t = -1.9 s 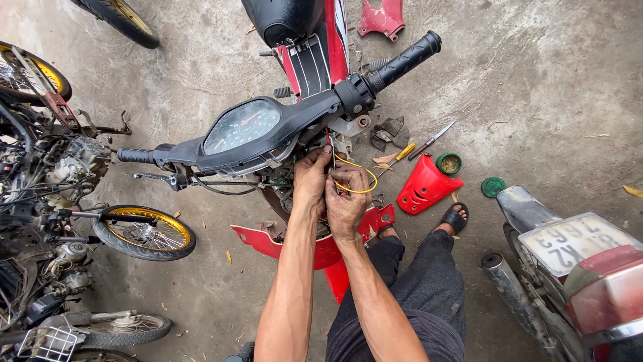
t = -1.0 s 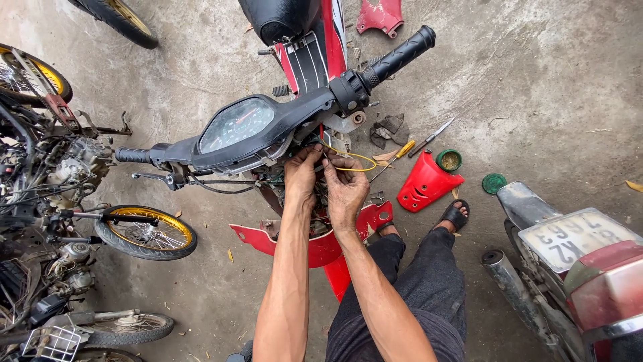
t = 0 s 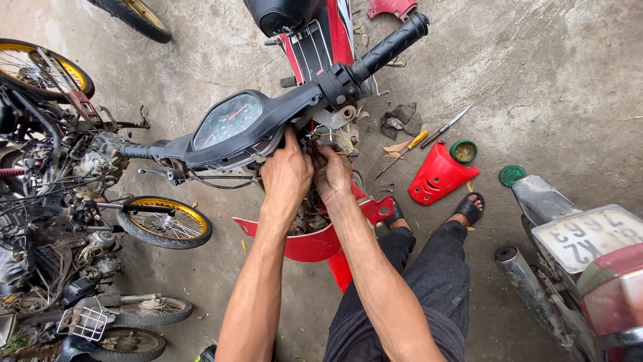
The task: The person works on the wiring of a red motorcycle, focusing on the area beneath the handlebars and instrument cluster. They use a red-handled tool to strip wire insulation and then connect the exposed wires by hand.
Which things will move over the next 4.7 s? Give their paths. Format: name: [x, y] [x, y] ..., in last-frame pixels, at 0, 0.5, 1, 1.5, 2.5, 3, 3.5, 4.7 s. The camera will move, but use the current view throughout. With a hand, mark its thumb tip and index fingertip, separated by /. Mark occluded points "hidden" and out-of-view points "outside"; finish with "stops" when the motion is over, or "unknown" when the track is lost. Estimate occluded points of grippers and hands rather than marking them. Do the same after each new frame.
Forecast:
yellow electrical wire with green end: [340, 151] [344, 144] [344, 146] [349, 143] [339, 144] [274, 162] [249, 193] [287, 187]
left hand: [298, 154]/[292, 132] [294, 145]/[294, 138] [294, 144]/[292, 141] [292, 149]/[288, 145] [277, 174]/[275, 173] [237, 214]/[234, 215] [204, 271]/[199, 274] [275, 263]/[277, 255]
right hand: [314, 144]/[325, 143] [312, 139]/[321, 137] [309, 142]/[318, 137] [310, 140]/[319, 133] [346, 148]/[346, 146] [329, 133]/[331, 131] [310, 143]/[308, 135] [303, 144]/[303, 126]

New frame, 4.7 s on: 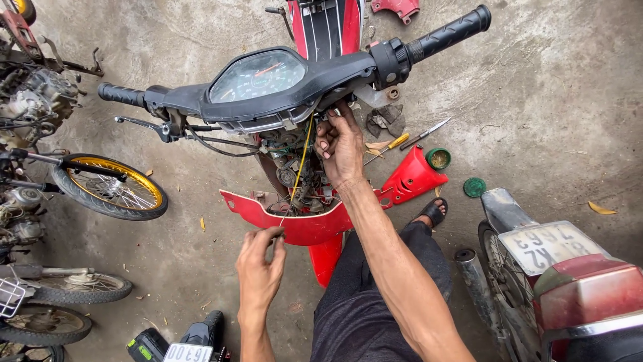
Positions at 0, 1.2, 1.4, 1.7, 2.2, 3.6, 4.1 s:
yellow electrical wire with green end: [302, 161] [320, 122] [320, 131] [308, 137] [315, 137] [337, 126] [328, 130]
left hand: [281, 241]/[283, 232] [318, 134]/[322, 129] [330, 159]/[331, 154] [315, 157]/[318, 156] [315, 165]/[314, 159] [318, 183]/[313, 175] [311, 184]/[305, 172]
right hand: [329, 118]/[331, 99] [331, 114]/[332, 96] [348, 124]/[343, 103] [371, 171]/[373, 155] [324, 178]/[318, 169] [319, 155]/[321, 148] [317, 167]/[315, 166]

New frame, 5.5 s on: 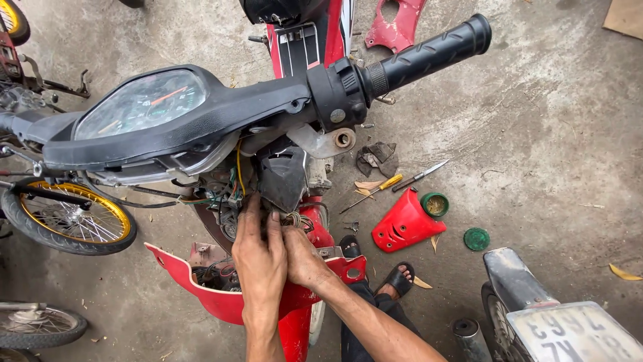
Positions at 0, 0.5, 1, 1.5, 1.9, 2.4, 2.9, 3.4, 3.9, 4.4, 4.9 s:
yellow electrical wire with green end: [240, 171] [232, 186] [221, 173] [234, 151] hidden hidden hidden [248, 151] [239, 163] [230, 175] [221, 187]
left hand: [272, 215]/[255, 193] [239, 218]/[223, 207] [224, 194]/[212, 178] [230, 179]/[227, 157] [259, 174]/[241, 136] [237, 185]/[230, 151] [249, 166]/[246, 143] [258, 168]/[243, 132] [262, 172]/[253, 126] [270, 164]/[254, 146] [234, 261]/[218, 243]
right hand: [271, 247]/[271, 253] [264, 236]/[262, 236] [275, 181]/[271, 155] [270, 154]/[264, 143] [271, 146]/[261, 145] [272, 146]/[264, 141] [268, 146]/[263, 131] [278, 141]/[270, 145] [275, 145]/[269, 132] [276, 142]/[271, 128] [288, 166]/[283, 150]

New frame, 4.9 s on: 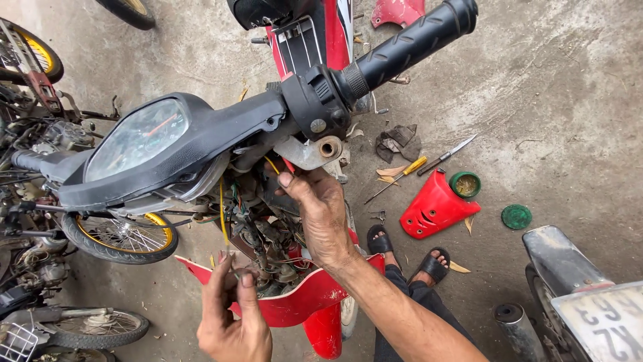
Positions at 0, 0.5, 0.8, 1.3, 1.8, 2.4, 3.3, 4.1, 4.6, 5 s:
yellow electrical wire with green end: [223, 206] [284, 172] [286, 172] [294, 191] [310, 189] [321, 186] [359, 216] [308, 195] [314, 144] [308, 195]
left hand: [244, 276]/[228, 260] [213, 263]/[161, 248] [218, 252]/[209, 237] [263, 232]/[274, 211] [267, 188]/[270, 173] [244, 225]/[221, 213] [303, 192]/[294, 173] [283, 239]/[271, 219] [250, 219]/[263, 203] [258, 209]/[264, 194]
right hand: [285, 178]/[281, 161] [314, 174]/[331, 153] [321, 173]/[332, 142] [327, 188]/[334, 148] [311, 198]/[310, 175] [283, 169]/[278, 163] [337, 239]/[330, 237] [295, 238]/[289, 226] [297, 185]/[293, 181] [284, 190]/[272, 190]

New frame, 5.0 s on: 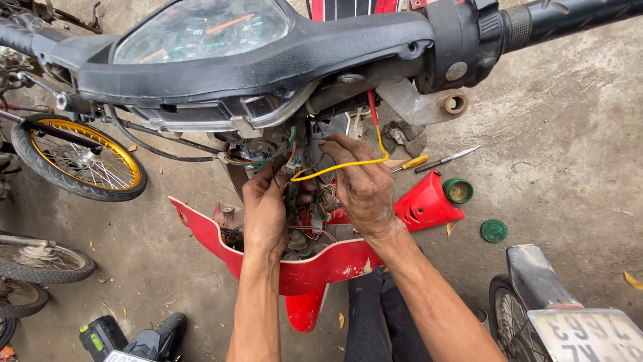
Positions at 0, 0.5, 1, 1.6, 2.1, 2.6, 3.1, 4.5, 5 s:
yellow electrical wire with green end: [352, 164] [365, 160] [361, 155] [352, 145] [279, 186] [264, 205] [265, 205] hidden [324, 115]
left hand: [286, 167]/[293, 153] [289, 157]/[298, 150] [292, 145]/[300, 151] [275, 198]/[273, 199] [251, 237]/[247, 235] [269, 222]/[266, 224] [264, 222]/[264, 218] [286, 199]/[296, 189] [313, 224]/[329, 209]
right hand: [333, 152]/[320, 149] [320, 143]/[317, 138] [311, 150]/[307, 142] [338, 174]/[347, 149] [323, 114]/[330, 111] [337, 108]/[343, 103] [331, 129]/[333, 114] [321, 209]/[321, 205] [340, 221]/[346, 219]

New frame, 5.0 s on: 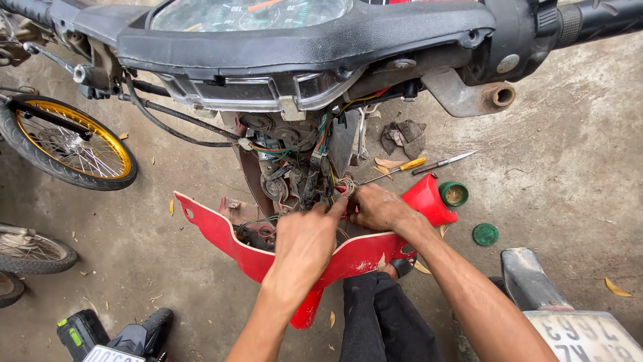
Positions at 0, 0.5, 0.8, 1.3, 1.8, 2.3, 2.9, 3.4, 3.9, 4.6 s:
yellow electrical wire with green end: [360, 101] [360, 101] [360, 101] [360, 101] [360, 101] [360, 101] [354, 114] [351, 112] [362, 99] [365, 97]
left hand: [328, 218]/[343, 204] [321, 213]/[329, 196] [319, 206]/[320, 196] [316, 211]/[320, 202] [326, 203]/[330, 200] [323, 197]/[319, 190] [322, 179]/[318, 163] [318, 177]/[310, 169] [321, 165]/[318, 166] [315, 194]/[308, 177]
right hand: [349, 217]/[353, 215] [352, 205]/[356, 201] [340, 197]/[341, 191] [367, 190]/[358, 183] [359, 204]/[356, 193] [339, 146]/[332, 128] [327, 140]/[326, 137] [322, 140]/[326, 134] [335, 125]/[341, 139] [336, 137]/[348, 128]

